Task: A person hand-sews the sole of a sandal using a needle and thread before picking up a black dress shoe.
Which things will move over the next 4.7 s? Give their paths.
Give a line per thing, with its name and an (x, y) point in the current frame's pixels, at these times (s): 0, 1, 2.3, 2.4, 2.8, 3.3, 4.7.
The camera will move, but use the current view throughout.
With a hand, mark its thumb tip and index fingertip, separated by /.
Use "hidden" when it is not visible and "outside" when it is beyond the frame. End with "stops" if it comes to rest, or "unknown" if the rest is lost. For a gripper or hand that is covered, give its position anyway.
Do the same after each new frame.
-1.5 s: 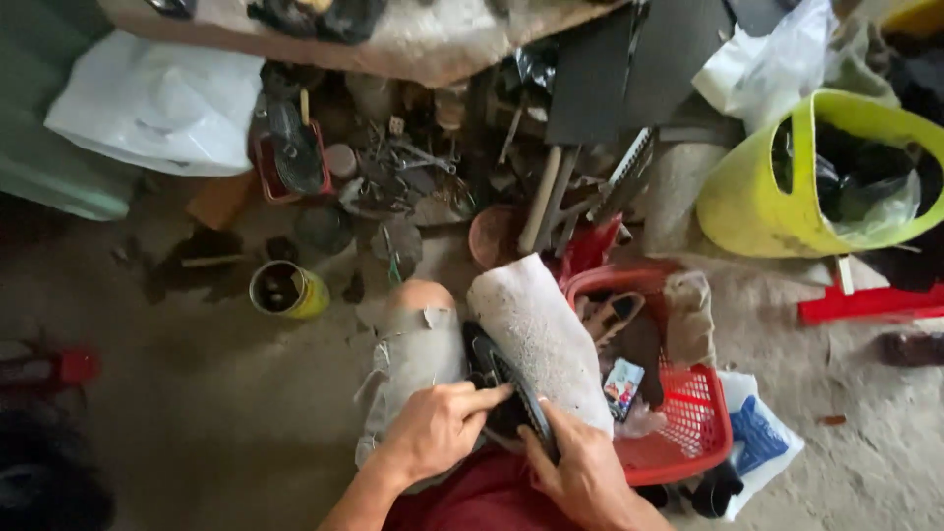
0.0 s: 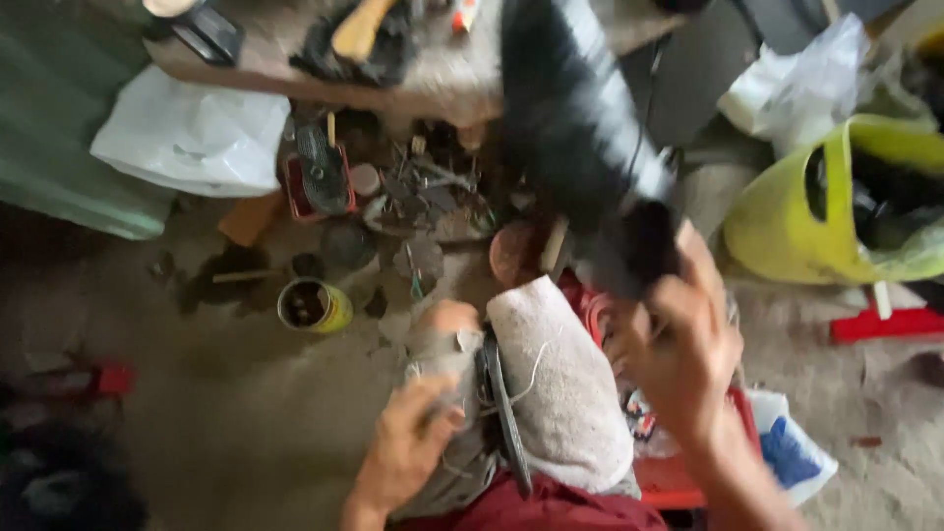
black lace-up dress shoe: (583, 136) (311, 484) (354, 420) (355, 420) (371, 412) (485, 372) hidden
black lace-up dress shoe: hidden hidden outside outside outside (610, 309) hidden
left hand: (454, 414)/(459, 387) outside/(337, 431) (288, 429)/(389, 362) (289, 433)/(392, 373) (286, 428)/(387, 375) (413, 360)/(488, 329) (443, 406)/(440, 380)
right hand: (637, 290)/(646, 310) outside/(434, 508) (697, 76)/(705, 37) outside outside (614, 398)/(638, 381) unknown

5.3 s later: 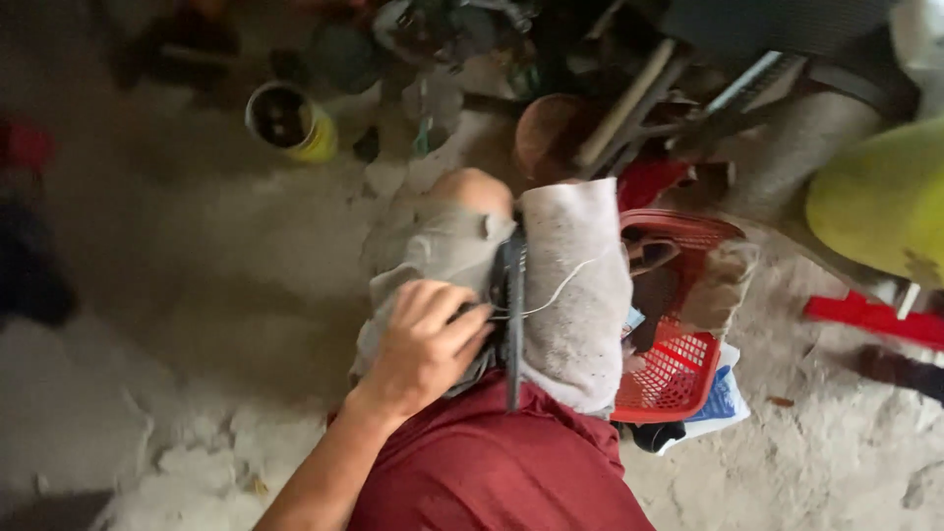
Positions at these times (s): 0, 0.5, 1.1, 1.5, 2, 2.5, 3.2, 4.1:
sewing needle with handle: (487, 314) (501, 302) (503, 308) (507, 317) (358, 317) (429, 319) (424, 381) (470, 342)
white thread: (553, 295) (553, 295) (539, 335) (527, 327) (453, 311) (486, 306) (498, 324) (499, 313)
left hand: (488, 322)/(487, 314) (493, 306)/(495, 311) (504, 311)/(479, 324) (506, 324)/(487, 332) (408, 338)/(355, 330) (456, 317)/(448, 327) (471, 380)/(464, 393) (475, 328)/(461, 334)

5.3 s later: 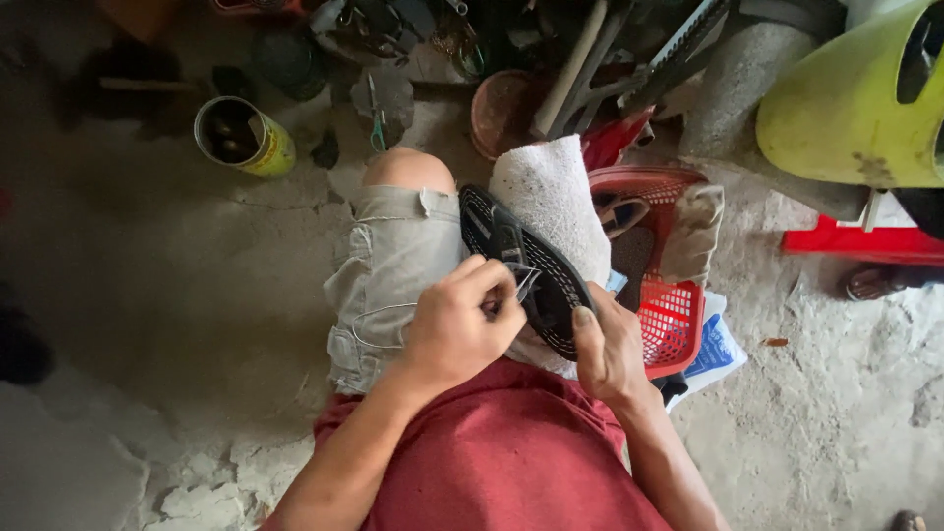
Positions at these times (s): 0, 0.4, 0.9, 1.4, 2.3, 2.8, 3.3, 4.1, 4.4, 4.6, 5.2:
black sandal with white stitching: (528, 268) (489, 281) (501, 281) (521, 274) (529, 269) (528, 267) (527, 266) (501, 264) (496, 271) stops
sewing needle with handle: (501, 299) (138, 375) (468, 309) (509, 325) (483, 268) (554, 281) (555, 277) (484, 271) stops
white thread: (519, 277) (330, 307) (458, 280) (424, 282) (424, 282) (424, 282) (424, 282) (490, 281) (526, 279) (495, 288) (496, 291)
left hand: (512, 297)/(508, 302) (118, 336)/(122, 370) (468, 299)/(468, 265) (509, 297)/(532, 289) (465, 288)/(482, 263) (516, 316)/(549, 291) (516, 309)/(550, 284) (465, 279)/(486, 275) (471, 284)/(476, 282) (465, 279)/(467, 286) (483, 282)/(462, 292)
right hand: (585, 311)/(569, 319) (582, 305)/(569, 305) (530, 286)/(520, 282) (613, 300)/(598, 321) (615, 311)/(593, 333) (582, 297)/(576, 314) (583, 296)/(575, 311) (491, 326)/(514, 280) (600, 264)/(615, 250) (531, 288)/(526, 282) (522, 299)/(513, 270)

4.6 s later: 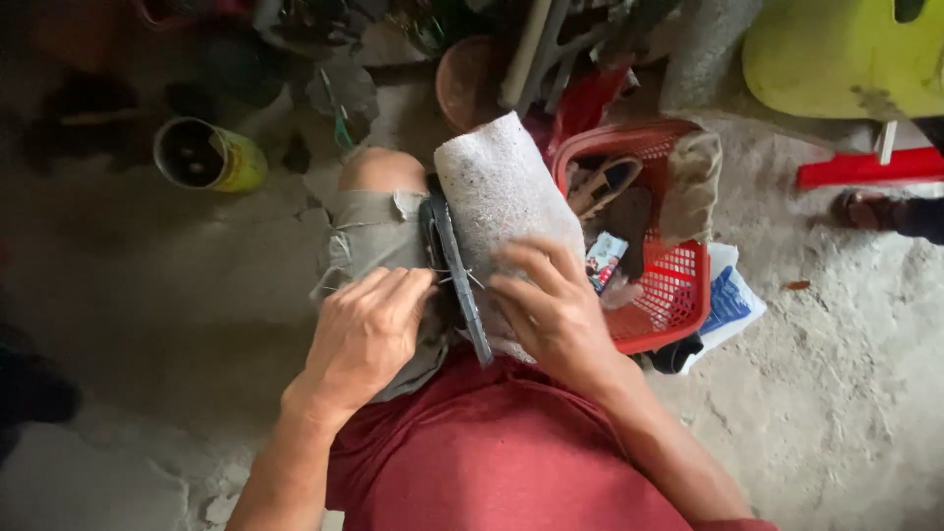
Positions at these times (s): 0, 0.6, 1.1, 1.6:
sewing needle with handle: (440, 279) (439, 284) (323, 310) (371, 303)
white thread: (475, 280) (477, 283) (396, 289) (448, 271)
left hand: (424, 288)/(429, 293) (439, 291)/(421, 304) (368, 318)/(316, 324) (392, 310)/(382, 334)
right hand: (494, 290)/(488, 284) (487, 302)/(472, 274) (488, 285)/(472, 255) (545, 387)/(550, 402)

